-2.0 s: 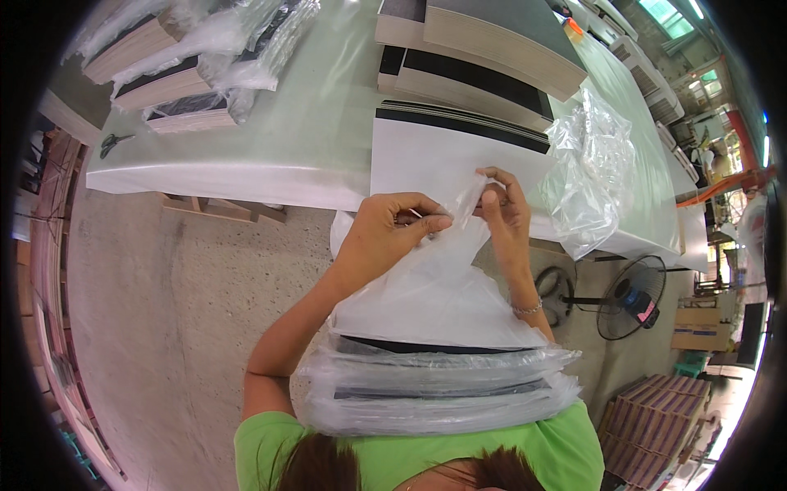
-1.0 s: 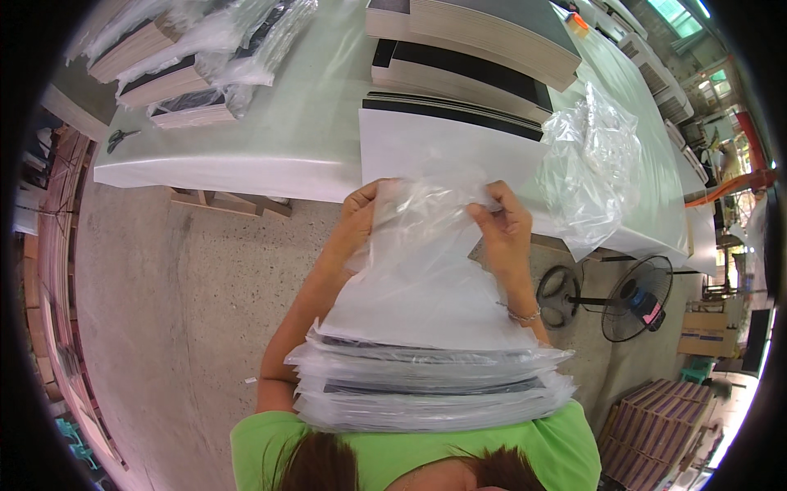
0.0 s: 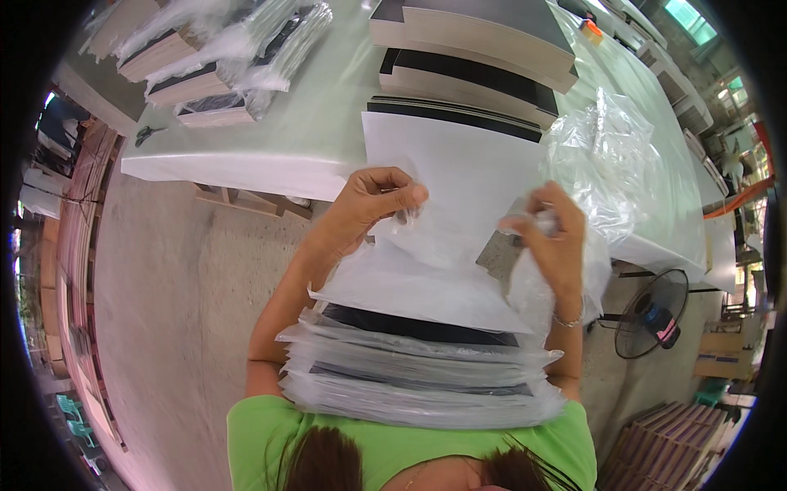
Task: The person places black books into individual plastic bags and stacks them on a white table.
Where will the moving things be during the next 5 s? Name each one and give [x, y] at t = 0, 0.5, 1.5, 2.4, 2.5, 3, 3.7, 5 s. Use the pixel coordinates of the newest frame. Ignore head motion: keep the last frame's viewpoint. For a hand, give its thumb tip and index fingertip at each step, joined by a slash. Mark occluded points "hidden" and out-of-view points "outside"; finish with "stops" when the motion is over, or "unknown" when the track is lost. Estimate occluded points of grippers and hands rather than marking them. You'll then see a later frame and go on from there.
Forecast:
clear plastic bag: [443, 239] [447, 238] [445, 244] [454, 254] [455, 248] [488, 250] [491, 251] [489, 210]
left hand: [419, 191]/[417, 197] [443, 202]/[441, 211] [446, 208]/[438, 211] [440, 197]/[443, 206] [422, 184]/[426, 194] [464, 239]/[468, 211] [361, 205]/[389, 196] [364, 154]/[377, 114]
right hand: [504, 222]/[531, 208] [456, 224]/[451, 193] [461, 218]/[454, 214] [477, 213]/[477, 211] [497, 205]/[493, 202] [505, 196]/[500, 191] [568, 240]/[532, 235] [566, 200]/[579, 177]

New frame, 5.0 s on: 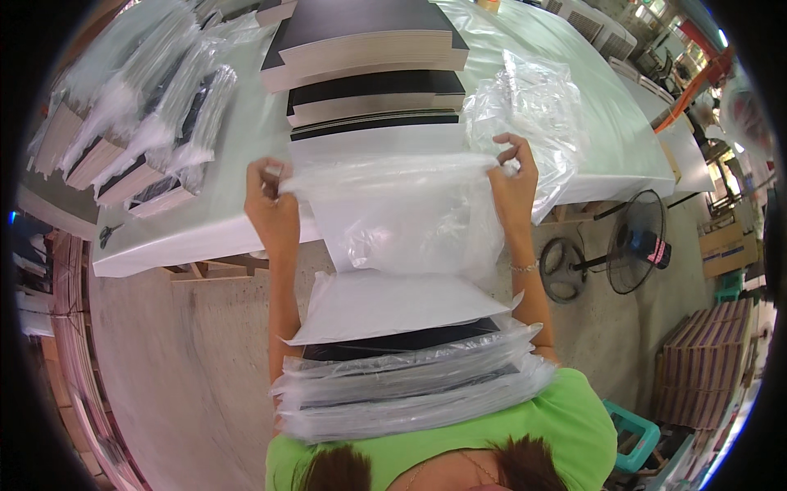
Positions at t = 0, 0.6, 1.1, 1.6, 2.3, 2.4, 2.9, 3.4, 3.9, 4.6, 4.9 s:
black and white book board: [384, 190] [389, 202] [393, 295] [399, 331] stops
clear plastic bag: [400, 209] [396, 189] [393, 287] [399, 331] stops
clear plastic bag: hidden hidden hidden [526, 247] [470, 226] [458, 231] [455, 233] [432, 254] [430, 259] [430, 252] [437, 225]
left hand: [287, 198]/[284, 159] [279, 179]/[279, 140] [311, 277]/[314, 271] [318, 239]/[323, 237] [463, 229]/[459, 221] [457, 213]/[458, 207] [477, 255]/[475, 234] [489, 263]/[478, 238] [424, 219]/[435, 227] [442, 240]/[441, 240] [353, 198]/[367, 195]
right hand: [489, 168]/[494, 142] [486, 147]/[475, 123] [461, 254]/[455, 247] [621, 174]/[576, 170] [583, 195]/[492, 119] [571, 200]/[477, 128] [575, 207]/[487, 141] [569, 237]/[478, 159] [473, 221]/[481, 211] [456, 229]/[458, 215] [541, 198]/[535, 181]

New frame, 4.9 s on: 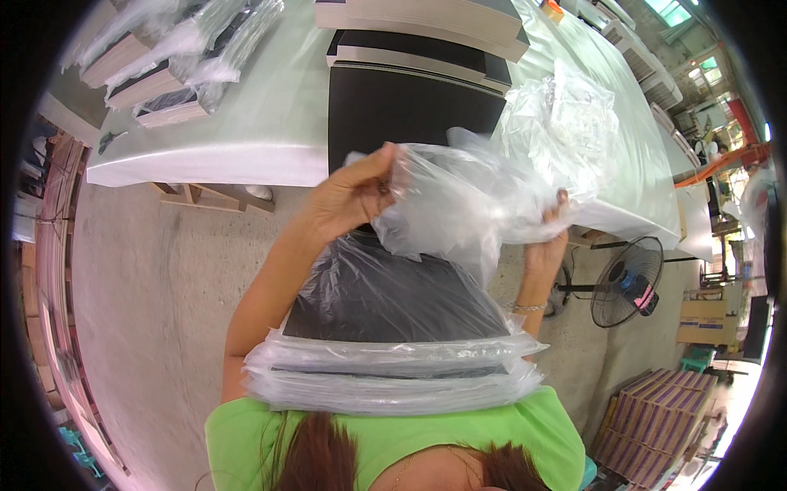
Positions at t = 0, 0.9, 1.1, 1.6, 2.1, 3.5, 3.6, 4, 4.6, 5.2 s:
clear plastic bag: [455, 203] [433, 232] [435, 228] [438, 225] [437, 221] [411, 202] [427, 205] [445, 209] [478, 214] [412, 118]
left hand: [383, 149]/[397, 150] [440, 191]/[432, 203] [447, 179]/[438, 196] [438, 181]/[432, 194] [431, 171]/[433, 186] [284, 118]/[320, 104] [300, 121]/[339, 110] [327, 164]/[363, 168] [392, 192]/[404, 175] [305, 125]/[332, 69]
right hand: [559, 209]/[557, 191] [456, 207]/[458, 175] [455, 203]/[452, 173] [452, 194]/[454, 176] [453, 199]/[464, 188] [529, 244]/[484, 235] [539, 238]/[490, 226] [551, 204]/[515, 176] [560, 197]/[575, 173] [512, 138]/[511, 103]

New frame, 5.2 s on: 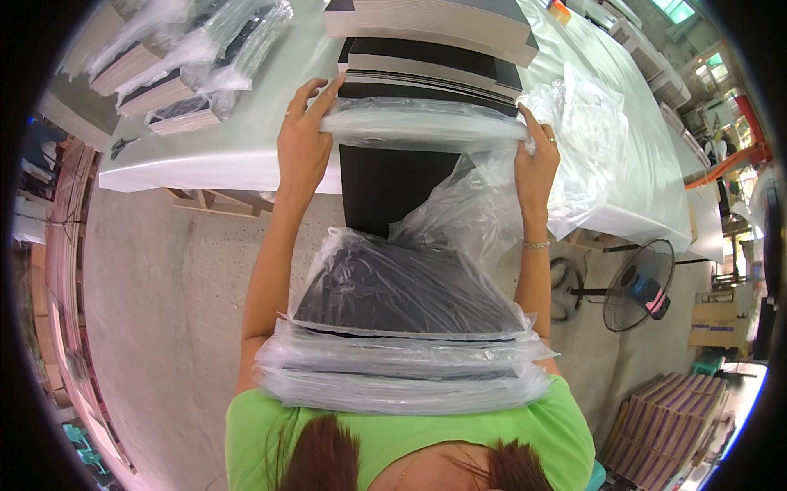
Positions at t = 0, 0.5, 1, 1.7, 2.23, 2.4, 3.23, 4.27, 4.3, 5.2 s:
black and white book board: [412, 166] [420, 203] [409, 282] [424, 283] stops
clear plastic bag: [424, 126] [423, 161] [409, 282] [424, 283] stops
clear plastic bag: hidden hidden hidden [559, 232] [502, 226] [501, 227] [438, 229] [408, 216] [409, 215] [439, 228]
left hand: [318, 134]/[343, 79] [309, 138]/[331, 110] [335, 239]/[341, 233] [490, 173]/[500, 168] [504, 200]/[493, 191] [500, 195]/[491, 188] [460, 169]/[455, 181] [473, 199]/[463, 200] [472, 199]/[463, 199] [452, 196]/[463, 195]
right hand: [523, 145]/[522, 109] [547, 171]/[529, 145] [466, 257]/[461, 261] [668, 208]/[600, 132] [595, 201]/[535, 134] [554, 189]/[524, 140] [536, 187]/[532, 180] [475, 206]/[479, 189] [476, 206]/[480, 190] [476, 235]/[465, 218]

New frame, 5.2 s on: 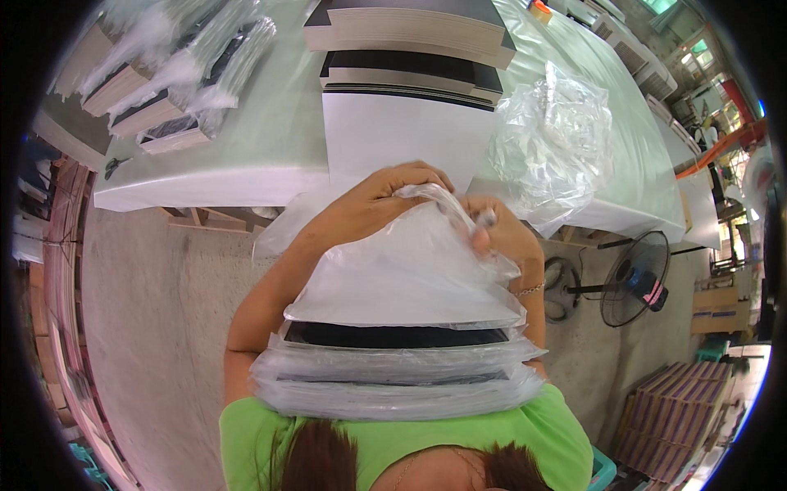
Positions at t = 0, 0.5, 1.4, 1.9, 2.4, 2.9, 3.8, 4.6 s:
black and white book board: [403, 137] [403, 137] [403, 137] [403, 137] [403, 137] [401, 176] [391, 296] [391, 296]
clear plastic bag: [424, 233] [424, 200] [450, 198] [422, 176] [414, 137] [406, 163] [391, 296] [391, 296]
clear plastic bag: hidden hidden hidden hidden hidden hidden [524, 267] [482, 204]
left hand: [435, 201]/[447, 199] [366, 120]/[396, 120] [338, 188]/[377, 185] [291, 154]/[332, 133] [320, 119]/[337, 84] [300, 131]/[313, 95] [323, 219]/[327, 211] [487, 165]/[484, 176]
right hand: [462, 238]/[451, 222] [486, 244]/[462, 233] [559, 184]/[511, 170] [515, 217]/[485, 216] [515, 145]/[518, 123] [514, 141]/[511, 114] [587, 223]/[571, 219] [557, 168]/[524, 109]

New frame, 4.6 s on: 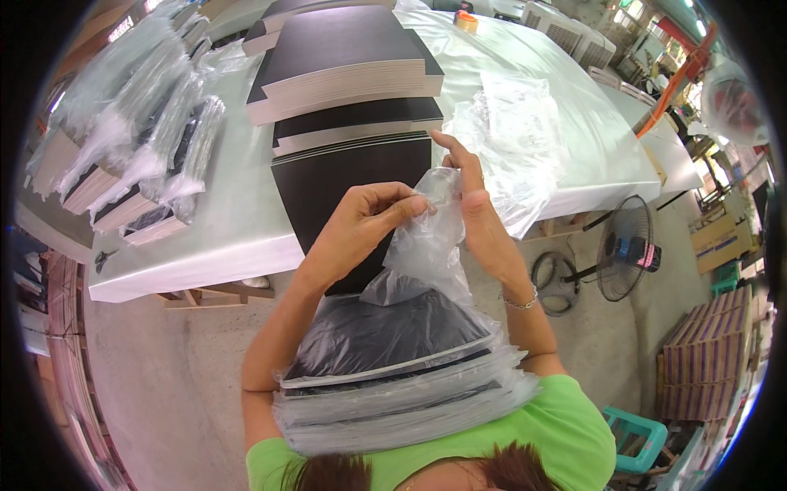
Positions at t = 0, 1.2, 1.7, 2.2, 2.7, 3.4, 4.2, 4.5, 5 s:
clear plastic bag: [428, 239] [355, 250] [369, 266] [364, 271] [388, 266] [427, 261] [403, 231] [376, 201] [355, 183]
left hand: [423, 202]/[426, 211] [323, 177]/[328, 187] [358, 204]/[359, 209] [353, 211]/[353, 216] [386, 237]/[379, 212] [321, 270]/[344, 261] [304, 294]/[343, 275] [270, 223]/[277, 216] [259, 213]/[269, 163]
right hand: [481, 188]/[444, 139] [472, 181]/[471, 170] [393, 205]/[399, 196] [365, 218]/[367, 203] [379, 188]/[380, 186] [472, 169]/[433, 170] [550, 195]/[501, 137] [523, 198]/[464, 160] [444, 167]/[442, 144]

